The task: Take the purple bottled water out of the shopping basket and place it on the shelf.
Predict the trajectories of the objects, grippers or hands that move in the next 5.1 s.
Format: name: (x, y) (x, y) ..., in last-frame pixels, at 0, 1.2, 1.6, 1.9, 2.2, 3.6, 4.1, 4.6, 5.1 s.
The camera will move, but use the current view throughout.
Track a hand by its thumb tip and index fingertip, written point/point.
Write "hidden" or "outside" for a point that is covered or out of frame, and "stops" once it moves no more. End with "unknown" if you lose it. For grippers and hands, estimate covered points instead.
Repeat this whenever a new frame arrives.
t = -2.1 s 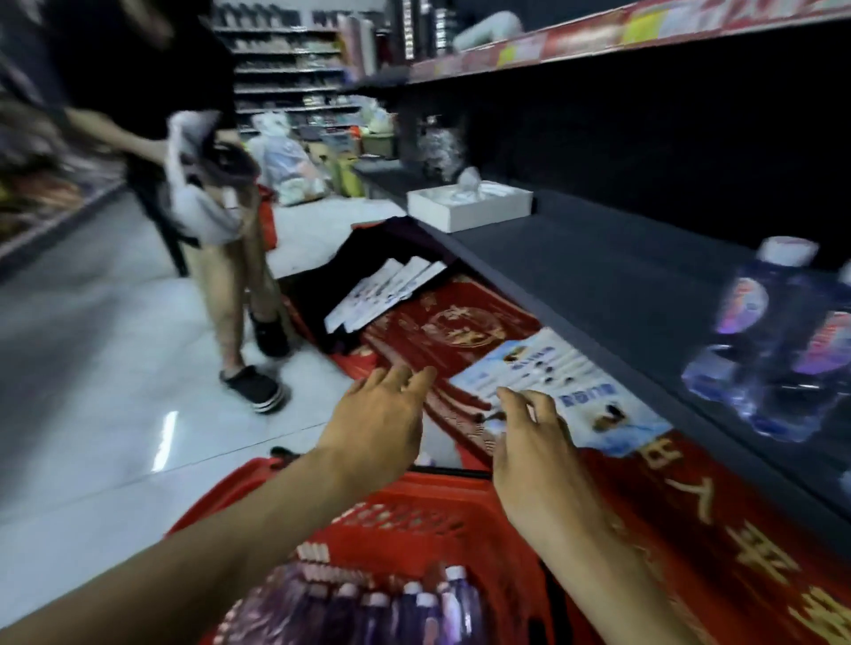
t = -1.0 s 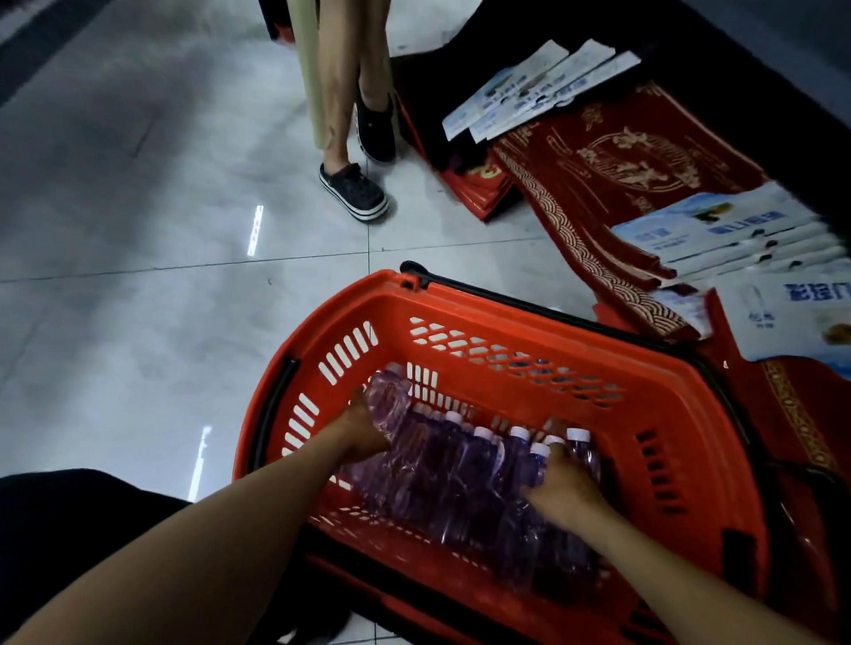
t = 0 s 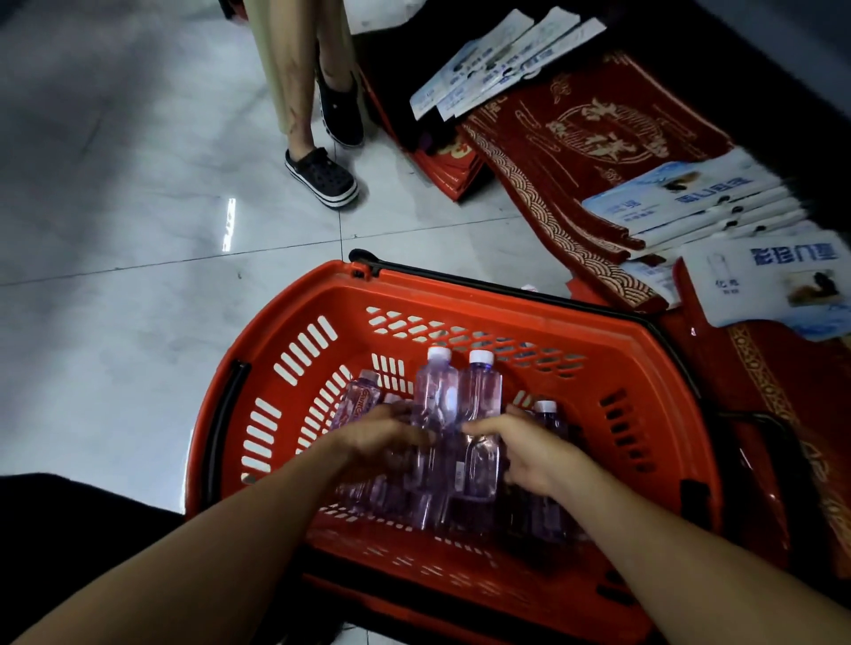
purple water bottle: (479, 426) outside hidden hidden hidden hidden hidden hidden hidden

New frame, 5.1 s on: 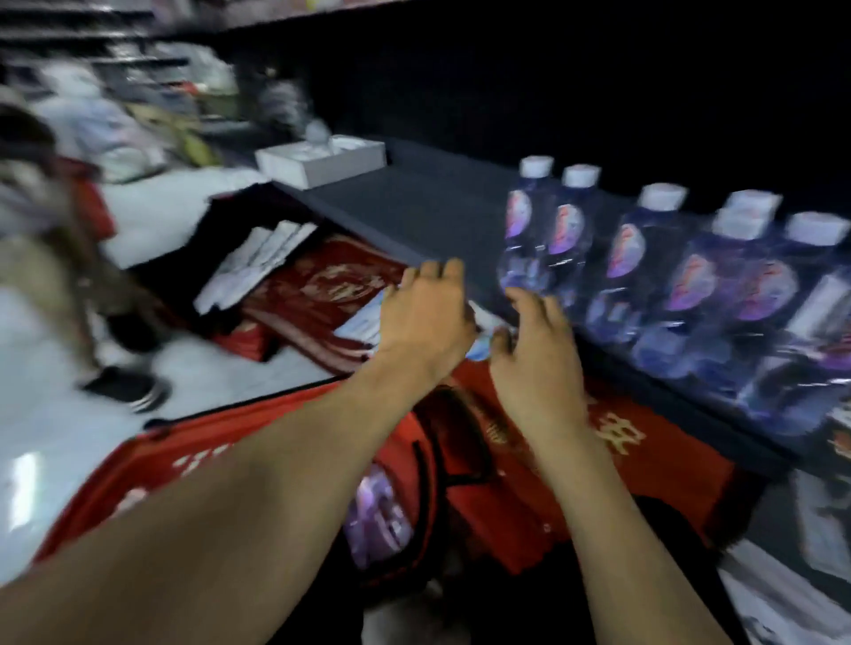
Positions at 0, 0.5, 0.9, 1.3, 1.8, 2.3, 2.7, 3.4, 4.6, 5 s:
purple water bottle: hidden (186, 590) (186, 590) (190, 588) (193, 585) (201, 586) (240, 520) (416, 324) (739, 330) (722, 325)
purple water bottle: hidden hidden (355, 504) (371, 505) (330, 538) (336, 540) (314, 519) (474, 350) (842, 369) (833, 360)
left hand: (458, 305)/(452, 268) (148, 477)/(143, 438) (167, 549)/(160, 554) (199, 605)/(197, 602) (186, 590)/(180, 593) (221, 607)/(201, 603) (252, 538)/(246, 529) (424, 374)/(427, 327) (742, 379)/(741, 324) (736, 375)/(712, 317)
right hand: (501, 332)/(503, 289) (264, 448)/(263, 422) (340, 503)/(353, 486) (343, 529)/(374, 518) (307, 571)/(326, 554) (310, 573)/(339, 552) (281, 550)/(306, 527) (440, 374)/(464, 350) (791, 371)/outside (787, 364)/outside

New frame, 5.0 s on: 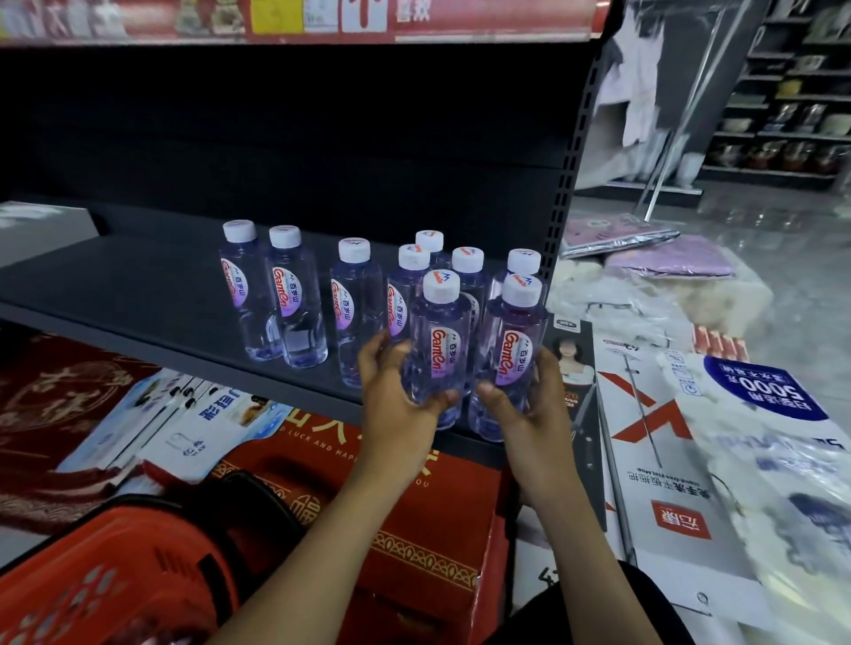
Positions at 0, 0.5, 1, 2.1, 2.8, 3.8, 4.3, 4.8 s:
purple water bottle: (508, 359) (498, 350) (492, 339) hidden hidden hidden hidden hidden
left hand: (458, 390)/(430, 345) (450, 381)/(421, 339) (441, 371)/(419, 334) outside outside outside outside outside
right hand: (479, 375)/(519, 334) (466, 375)/(529, 321) (461, 363)/(529, 310) outside outside outside outside outside

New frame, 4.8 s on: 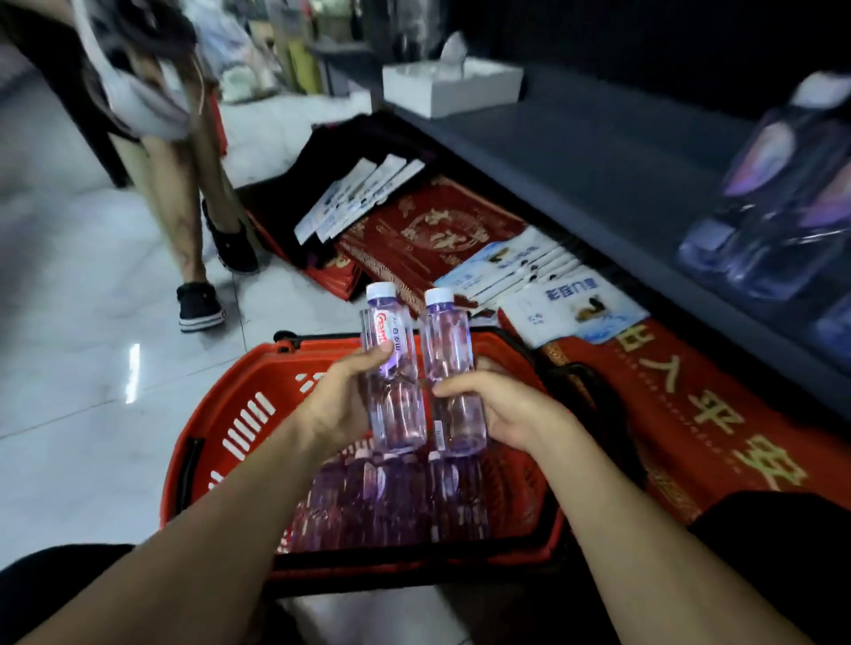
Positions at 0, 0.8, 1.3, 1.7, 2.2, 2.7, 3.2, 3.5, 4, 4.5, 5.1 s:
purple water bottle: (392, 370) outside outside outside outside outside outside stops
purple water bottle: (452, 372) outside outside outside outside outside outside stops
purple water bottle: hidden hidden hidden hidden hidden hidden hidden hidden (349, 502) (361, 496) (374, 494)
purple water bottle: hidden hidden hidden hidden hidden hidden hidden hidden (385, 497) (392, 492) (408, 498)
left hand: (399, 349)/(414, 363) outside outside outside outside outside outside (571, 331)/(584, 272) (306, 431)/(307, 395) (352, 497)/(344, 499) (377, 501)/(380, 501)
right hand: (422, 400)/(424, 376) outside outside outside outside outside outside (688, 344)/(685, 291) (390, 393)/(381, 369) (375, 478)/(385, 471) (401, 507)/(402, 487)

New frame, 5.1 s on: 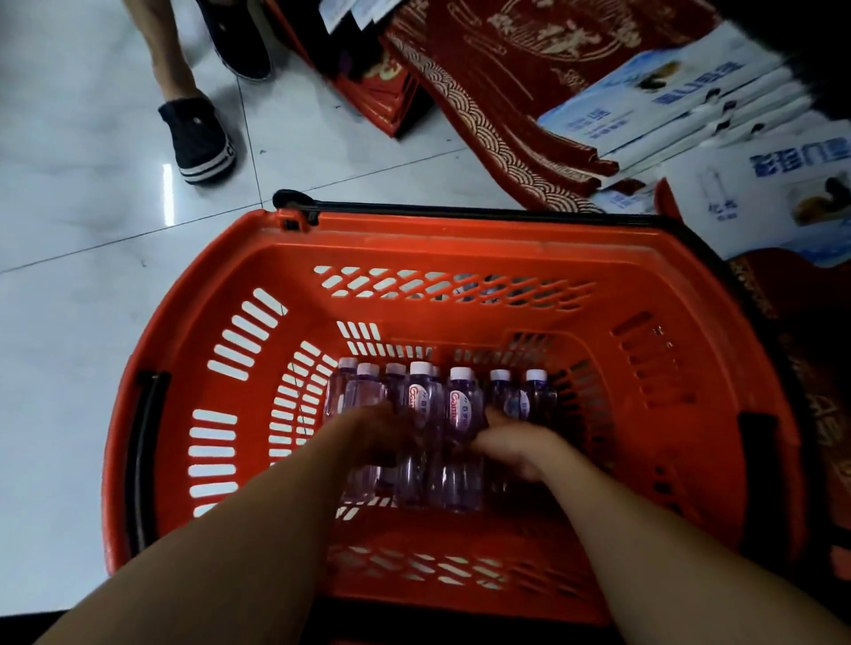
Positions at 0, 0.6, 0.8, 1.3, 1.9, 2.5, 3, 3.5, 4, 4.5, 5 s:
purple water bottle: (419, 432) (489, 377) (717, 367) hidden hidden hidden hidden hidden hidden hidden hidden
purple water bottle: (463, 439) (588, 405) outside hidden hidden hidden hidden hidden hidden hidden hidden
purple water bottle: hidden hidden hidden hidden hidden hidden hidden hidden hidden (356, 467) (365, 424)
left hand: (424, 445)/(426, 443) (494, 402)/(483, 332) (663, 374)/(644, 278) unknown
right hand: (453, 451)/(453, 417) (536, 410)/(531, 364) (768, 441)/(817, 347) unknown

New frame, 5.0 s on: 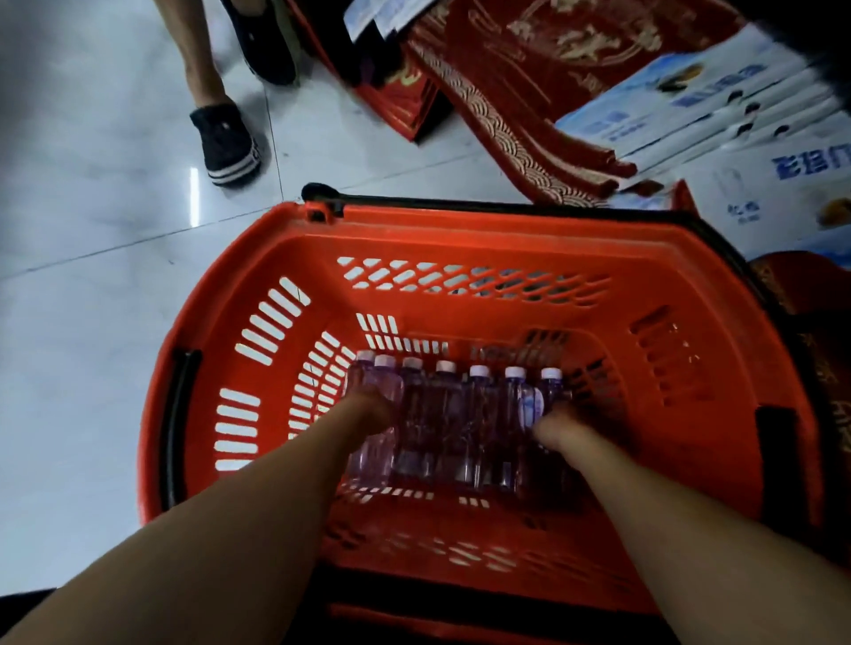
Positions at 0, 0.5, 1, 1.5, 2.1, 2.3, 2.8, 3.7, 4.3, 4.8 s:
purple water bottle: (379, 419) (381, 414) (456, 372) outside hidden hidden hidden hidden hidden hidden
purple water bottle: (553, 428) (550, 427) (517, 375) outside hidden hidden hidden hidden hidden hidden
left hand: (396, 418)/(381, 408) (402, 422)/(383, 406) (465, 392)/(469, 381) (765, 268)/(784, 162) unknown
right hand: (521, 415)/(530, 415) (537, 446)/(544, 427) (515, 390)/(516, 377) (836, 281)/outside unknown

